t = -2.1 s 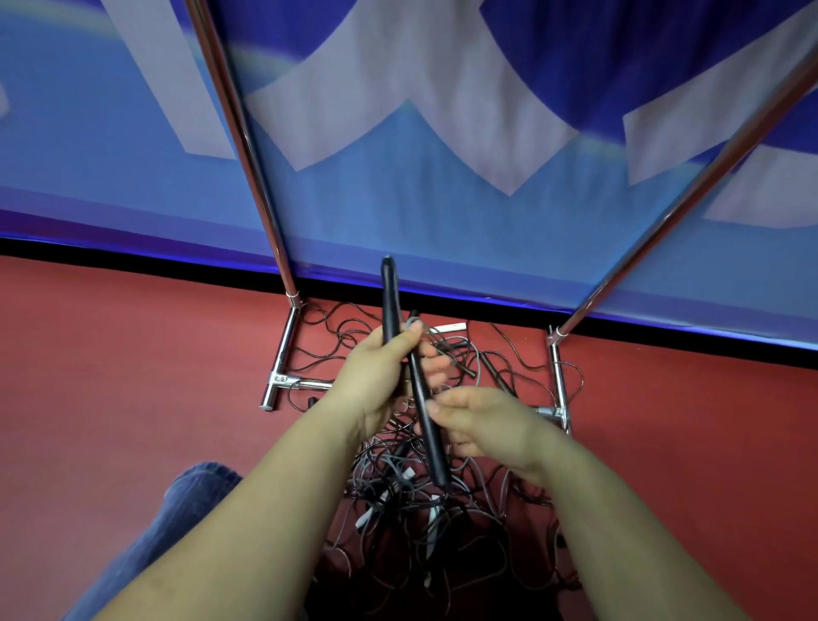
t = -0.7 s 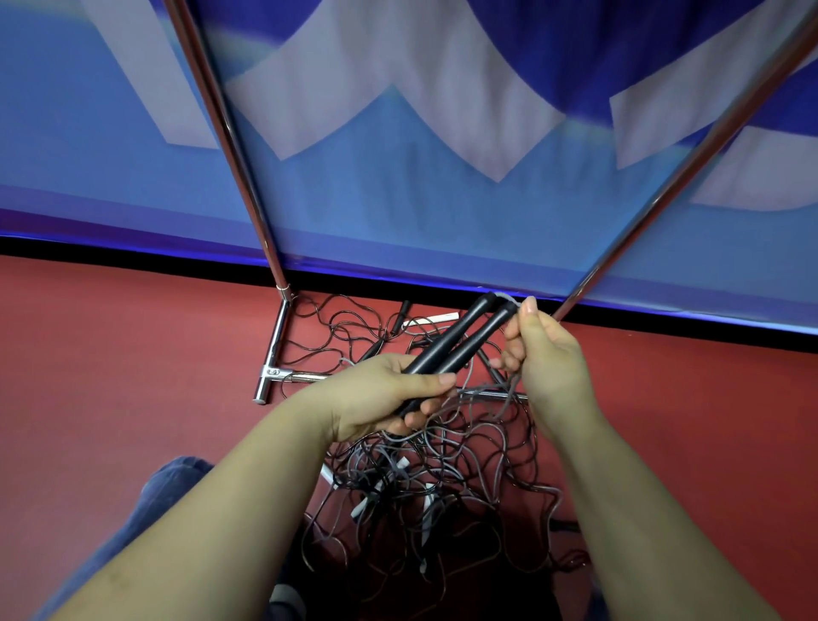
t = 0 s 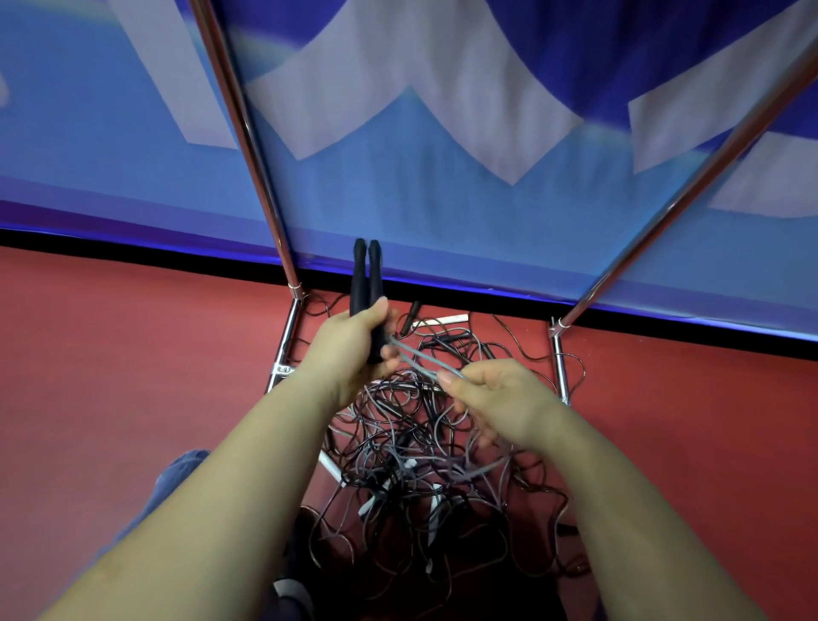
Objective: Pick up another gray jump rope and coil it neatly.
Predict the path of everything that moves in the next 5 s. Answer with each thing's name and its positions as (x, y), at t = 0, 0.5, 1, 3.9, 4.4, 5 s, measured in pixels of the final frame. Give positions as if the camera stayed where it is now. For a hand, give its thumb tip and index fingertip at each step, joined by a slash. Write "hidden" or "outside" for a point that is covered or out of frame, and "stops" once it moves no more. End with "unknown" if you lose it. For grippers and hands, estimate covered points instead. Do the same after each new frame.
gray jump rope with black handles: (371, 314) (447, 437) (456, 373) hidden (407, 340) (425, 403)
right hand: (436, 369)/(457, 411) (453, 395)/(449, 405) (475, 308)/(469, 338) unknown

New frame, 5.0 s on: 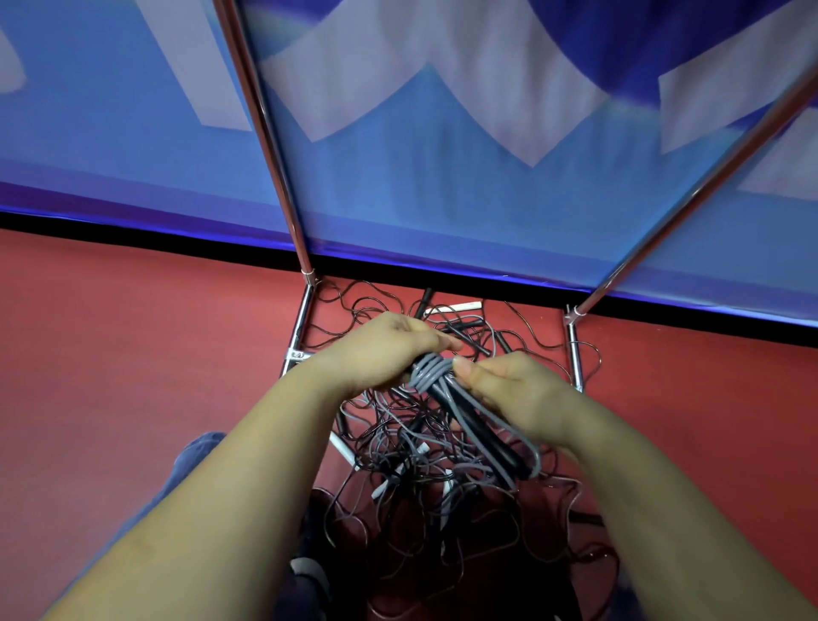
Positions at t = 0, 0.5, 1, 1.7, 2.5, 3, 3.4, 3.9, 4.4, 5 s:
gray jump rope with black handles: (445, 387) (447, 323) (440, 365) (458, 329) (429, 365) (442, 366) (452, 328) (414, 331) (435, 370) (446, 325)
left hand: (444, 342)/(464, 358) (421, 290)/(430, 310) (430, 312)/(427, 341) (436, 291)/(444, 314) (431, 313)/(426, 340) (447, 308)/(448, 336) (424, 286)/(435, 308) (380, 273)/(383, 304) (434, 311)/(436, 336) (417, 284)/(424, 305)
right hand: (445, 358)/(462, 412) (446, 341)/(424, 382) (454, 336)/(452, 351) (463, 340)/(448, 376) (435, 372)/(449, 368) (456, 342)/(453, 384) (463, 335)/(441, 359) (429, 355)/(432, 371) (446, 359)/(477, 402) (463, 347)/(448, 375)

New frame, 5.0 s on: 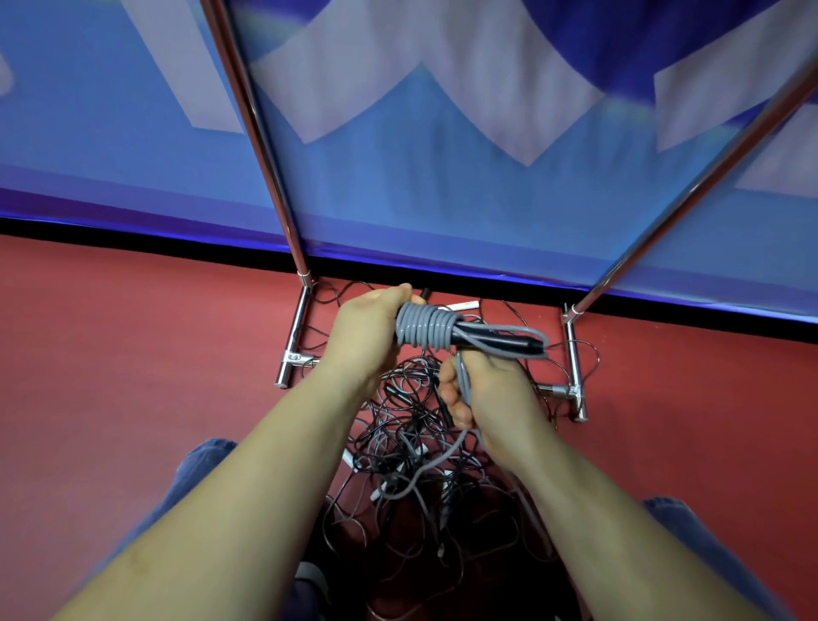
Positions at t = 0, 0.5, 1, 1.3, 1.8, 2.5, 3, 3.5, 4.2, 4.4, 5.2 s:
gray jump rope with black handles: (441, 329) (424, 335) (418, 386) (441, 361) (432, 322) (427, 367) (460, 329) (454, 582) hidden hidden hidden
left hand: (411, 288)/(418, 309) (388, 279)/(390, 316) (415, 333)/(404, 358) (434, 301)/(437, 328) (389, 281)/(402, 303) (418, 306)/(419, 331) (417, 287)/(427, 312) (288, 499)/(363, 526) unknown
right hand: (458, 351)/(443, 380) (424, 372)/(435, 384) (419, 399)/(444, 429) (468, 345)/(464, 391) (452, 340)/(422, 368) (445, 380)/(455, 403) (499, 307)/(492, 356) (542, 528)/outside unknown

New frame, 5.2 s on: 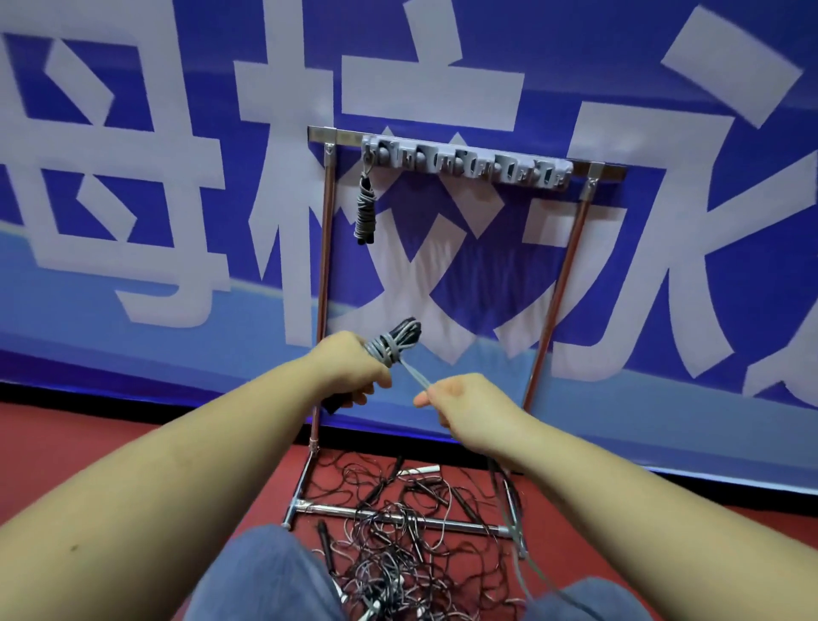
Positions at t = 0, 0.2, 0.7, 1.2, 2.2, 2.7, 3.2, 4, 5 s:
gray jump rope with black handles: (378, 356) (376, 373) (375, 372) (384, 378) (429, 457) (386, 410) (413, 470) (392, 415) (411, 459)
left hand: (386, 381)/(379, 371) (370, 395)/(366, 386) (384, 401)/(373, 389) (399, 408)/(396, 403) (427, 507)/(431, 487) (393, 442)/(388, 431) (402, 509)/(403, 492) (410, 455)/(403, 438) (425, 518)/(437, 496)
right hand: (428, 390)/(413, 405) (410, 406)/(426, 421) (419, 407)/(431, 403) (411, 445)/(441, 453) (435, 409)/(452, 459) (436, 444)/(443, 482) (438, 426)/(453, 430) (447, 426)/(449, 471) (446, 408)/(418, 402)

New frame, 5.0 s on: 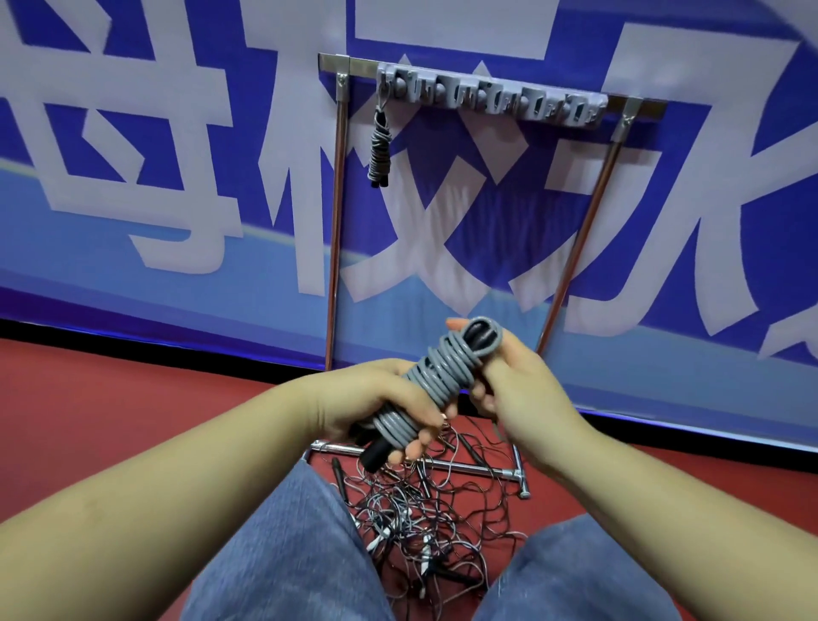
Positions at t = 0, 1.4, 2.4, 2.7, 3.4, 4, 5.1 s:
gray jump rope with black handles: (428, 388) (425, 377) (427, 348) (438, 347) (433, 359) (434, 372) (421, 345)
left hand: (442, 439)/(454, 422) (470, 386)/(463, 330) (451, 348)/(439, 289) (474, 356)/(463, 324) (471, 369)/(468, 341) (465, 393)/(472, 361) (447, 356)/(456, 332)
right hand: (464, 341)/(436, 335) (455, 323)/(441, 348) (450, 339)/(451, 339) (434, 330)/(445, 354) (457, 360)/(464, 334) (449, 374)/(464, 353) (435, 340)/(439, 323)

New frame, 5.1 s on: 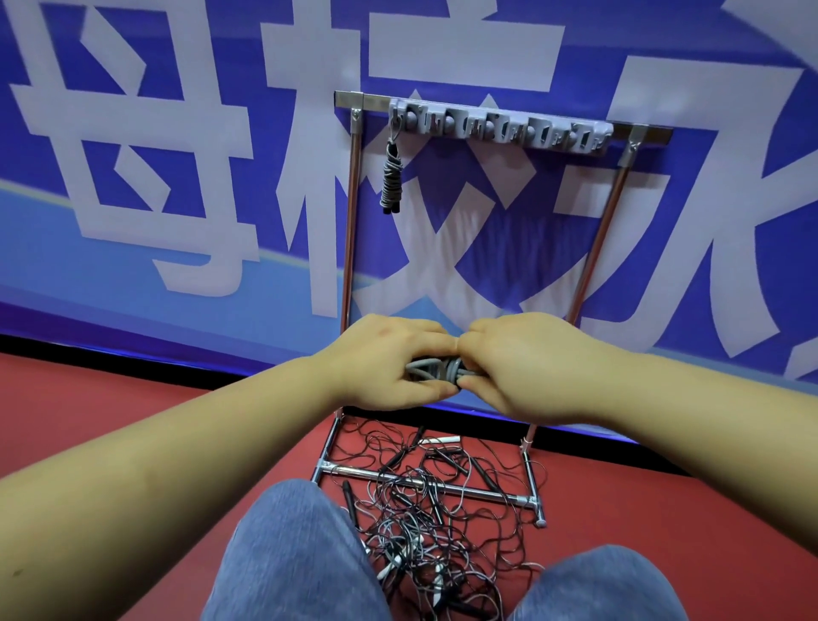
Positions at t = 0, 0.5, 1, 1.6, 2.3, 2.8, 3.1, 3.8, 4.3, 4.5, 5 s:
gray jump rope with black handles: (431, 371) (430, 370) (426, 397) (465, 385) (454, 367) (444, 365) (445, 364) (446, 353) (445, 365) (454, 373) (452, 351)
left hand: (456, 383)/(465, 358) (456, 383)/(470, 339) (462, 346)/(467, 364) (486, 371)/(500, 330) (474, 352)/(477, 310) (462, 362)/(472, 295) (461, 367)/(485, 299) (455, 358)/(452, 267) (479, 351)/(472, 302) (507, 301)/(504, 313) (501, 286)/(504, 312)
right hand: (444, 368)/(448, 350) (465, 376)/(492, 373) (449, 365)/(451, 354) (499, 316)/(496, 279) (502, 309)/(499, 328) (484, 341)/(504, 355) (479, 336)/(503, 346) (457, 309)/(469, 306) (473, 270)/(478, 293) (472, 252)/(481, 281) (499, 226)/(494, 252)

